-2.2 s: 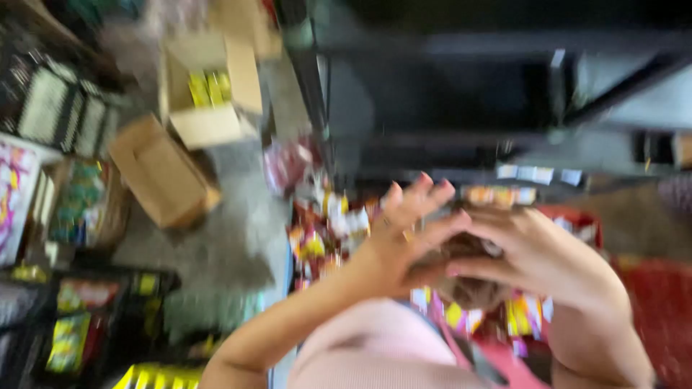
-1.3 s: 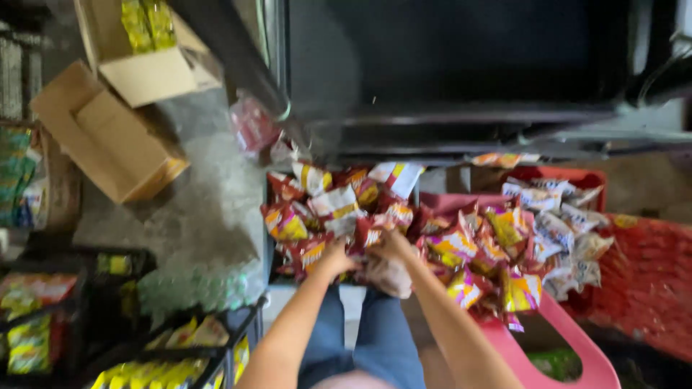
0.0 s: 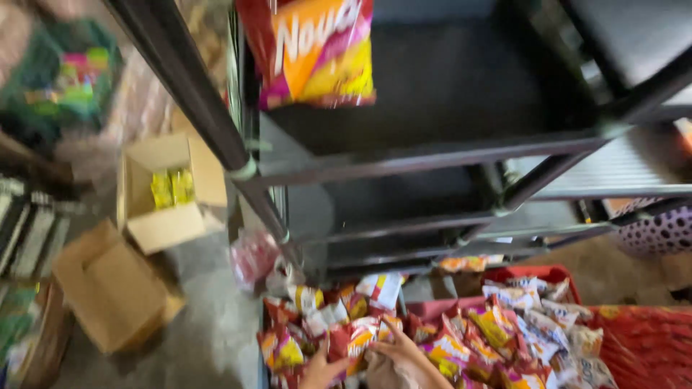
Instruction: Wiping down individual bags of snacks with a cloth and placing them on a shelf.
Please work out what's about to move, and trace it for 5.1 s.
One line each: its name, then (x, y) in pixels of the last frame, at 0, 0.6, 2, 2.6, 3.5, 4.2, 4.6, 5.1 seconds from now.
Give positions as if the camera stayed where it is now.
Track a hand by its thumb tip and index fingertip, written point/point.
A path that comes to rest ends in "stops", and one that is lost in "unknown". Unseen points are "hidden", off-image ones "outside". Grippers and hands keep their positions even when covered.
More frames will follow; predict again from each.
brown-grey wiping cloth: (389, 371) (422, 367) (427, 381) outside outside outside outside outside
red and yellow Nova snack bag: (360, 339) (355, 281) (377, 345) (380, 374) (339, 325) (343, 326) (333, 352) (339, 344)
left hand: (351, 361)/(337, 330) (353, 298)/(340, 293) (383, 372)/(372, 351) outside/(373, 344) (341, 357)/(328, 338) (324, 360)/(314, 347) (320, 372)/(310, 348) (331, 367)/(321, 345)
right hand: (374, 346)/(379, 318) (432, 301)/(453, 287) (428, 340)/(437, 329) (430, 352)/(437, 331) outside outside (413, 369)/(420, 357) outside/(392, 380)

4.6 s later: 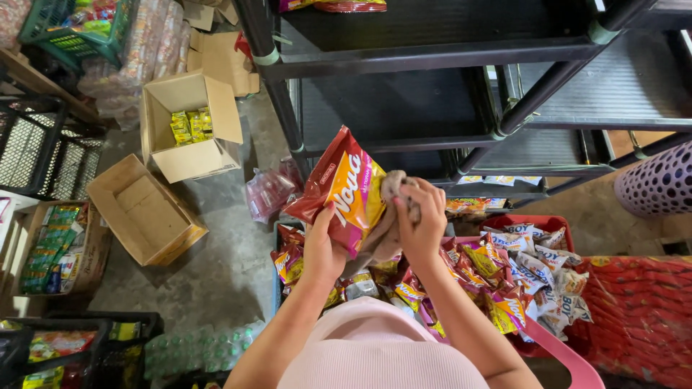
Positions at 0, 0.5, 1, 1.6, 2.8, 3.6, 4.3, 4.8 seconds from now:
brown-grey wiping cloth: (389, 218) (378, 227) (389, 238) (409, 261) (444, 223) (410, 197) (396, 210) (365, 231)
red and yellow Nova snack bag: (344, 192) (348, 195) (346, 193) (382, 219) (364, 206) (369, 224) (365, 222) (357, 209)
left hand: (336, 199)/(329, 195) (342, 206)/(336, 200) (330, 213)/(341, 198) (326, 241)/(335, 170) (362, 220)/(353, 177) (371, 232)/(366, 198) (368, 239)/(362, 192) (355, 225)/(348, 186)
right hand: (397, 197)/(401, 187) (379, 212)/(382, 203) (412, 196)/(396, 191) (405, 235)/(410, 218) (473, 190)/(489, 164) (407, 187)/(410, 171) (385, 198)/(384, 186) (360, 215)/(355, 204)

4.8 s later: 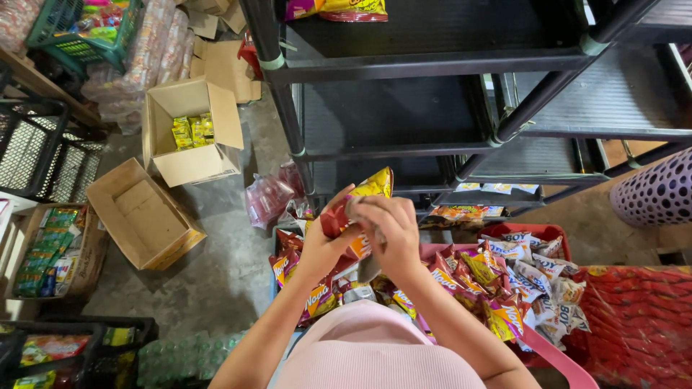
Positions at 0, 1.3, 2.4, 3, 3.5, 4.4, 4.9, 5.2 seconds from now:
brown-grey wiping cloth: (364, 232) (390, 215) (396, 274) (425, 246) (376, 234) (389, 237) (390, 236) (397, 225)
red and yellow Nova snack bag: (357, 212) (359, 226) (375, 214) (370, 230) (364, 213) stops
left hand: (355, 227)/(348, 188) (361, 243)/(358, 198) (289, 239)/(342, 185) (349, 199)/(360, 194) (351, 192)/(363, 201) (344, 200)/(358, 186) stops
right hand: (359, 216)/(355, 205) (391, 190)/(390, 177) (405, 245)/(399, 217) (404, 237)/(403, 214) (357, 228)/(372, 205) (387, 189)/(384, 179) (395, 182)/(391, 172) (392, 185)/(387, 174)

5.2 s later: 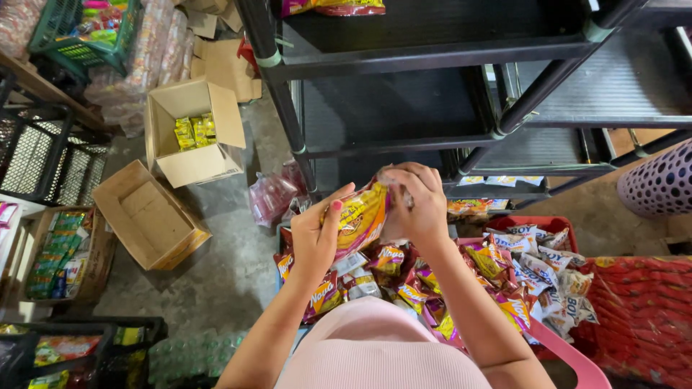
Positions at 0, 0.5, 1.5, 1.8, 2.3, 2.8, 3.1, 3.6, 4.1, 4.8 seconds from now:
brown-grey wiping cloth: (396, 221) (374, 233) (375, 234) (365, 229) (383, 229) (362, 258) (366, 278) (382, 290) (391, 284) (363, 227)
red and yellow Nova snack bag: (361, 216) (354, 205) (352, 219) (350, 220) (340, 209) (344, 183) (369, 199) (377, 229) (381, 219) (387, 198)
left hand: (337, 202)/(354, 188) (330, 193)/(349, 178) (328, 198)/(340, 223) (323, 198)/(353, 185) (302, 196)/(327, 175) (288, 195)/(313, 155) (341, 196)/(344, 164) (339, 196)/(336, 169) (329, 179)/(349, 180) (339, 196)/(362, 187)
right hand: (389, 182)/(384, 171) (362, 198)/(352, 192) (357, 195)/(350, 184) (347, 204)/(339, 197) (382, 190)/(382, 176) (342, 243)/(383, 175) (362, 255)/(373, 195) (394, 256)/(376, 236) (405, 245)/(394, 216) (345, 232)/(344, 217)

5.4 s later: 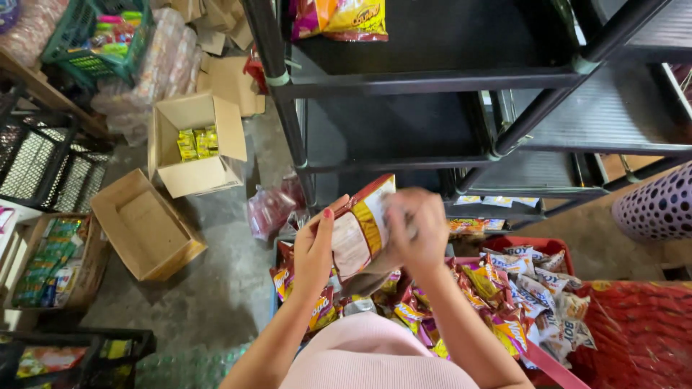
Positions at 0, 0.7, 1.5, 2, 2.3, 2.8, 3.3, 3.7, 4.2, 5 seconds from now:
brown-grey wiping cloth: (384, 259) (378, 241) (375, 244) (362, 255) (387, 264) (424, 292) (421, 290) (422, 279) (429, 273) (424, 274)
red and yellow Nova snack bag: (360, 229) (373, 201) (354, 190) (348, 190) (347, 190) (392, 252) (380, 258) (377, 259) (381, 261) (380, 265)
left hand: (333, 212)/(352, 200) (340, 201)/(356, 187) (308, 210)/(316, 180) (293, 212)/(300, 181) (283, 211)/(293, 180) (362, 248)/(368, 208) (369, 234)/(380, 223) (363, 233)/(383, 223) (360, 229)/(374, 212) (370, 240)/(387, 228)
right hand: (385, 204)/(388, 200) (348, 238)/(346, 222) (360, 223)/(361, 214) (346, 237)/(342, 229) (397, 232)/(383, 226) (417, 276)/(408, 240) (414, 266)/(397, 229) (420, 256)/(405, 243) (412, 244)/(401, 237) (404, 252)/(396, 238)

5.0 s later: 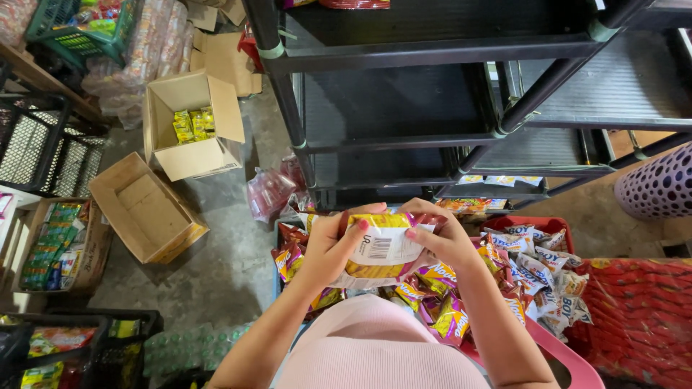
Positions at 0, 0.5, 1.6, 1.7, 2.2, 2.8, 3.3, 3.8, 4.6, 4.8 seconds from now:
brown-grey wiping cloth: (424, 257) (435, 236) (369, 219) (375, 219) (392, 216) (389, 202) (391, 198) (358, 209) (355, 213) (387, 205)
red and yellow Nova snack bag: (378, 249) (378, 241) (353, 208) (355, 212) (363, 212) (365, 213) (362, 211) (363, 227) (355, 232) (358, 218)
left hand: (368, 224)/(385, 211) (366, 210)/(376, 201) (342, 201)/(352, 181) (348, 212)/(356, 191) (355, 206)/(366, 186) (363, 215)/(368, 182) (353, 212)/(358, 180) (369, 221)/(369, 183) (365, 230)/(370, 181) (362, 228)/(358, 180)
right hand: (404, 235)/(396, 221) (442, 195)/(424, 196) (354, 215)/(355, 202) (363, 208)/(363, 200) (377, 200)/(376, 192) (379, 191)/(378, 183) (380, 190)/(377, 180) (353, 209)/(349, 202) (356, 203)/(349, 198) (373, 189)/(370, 184)

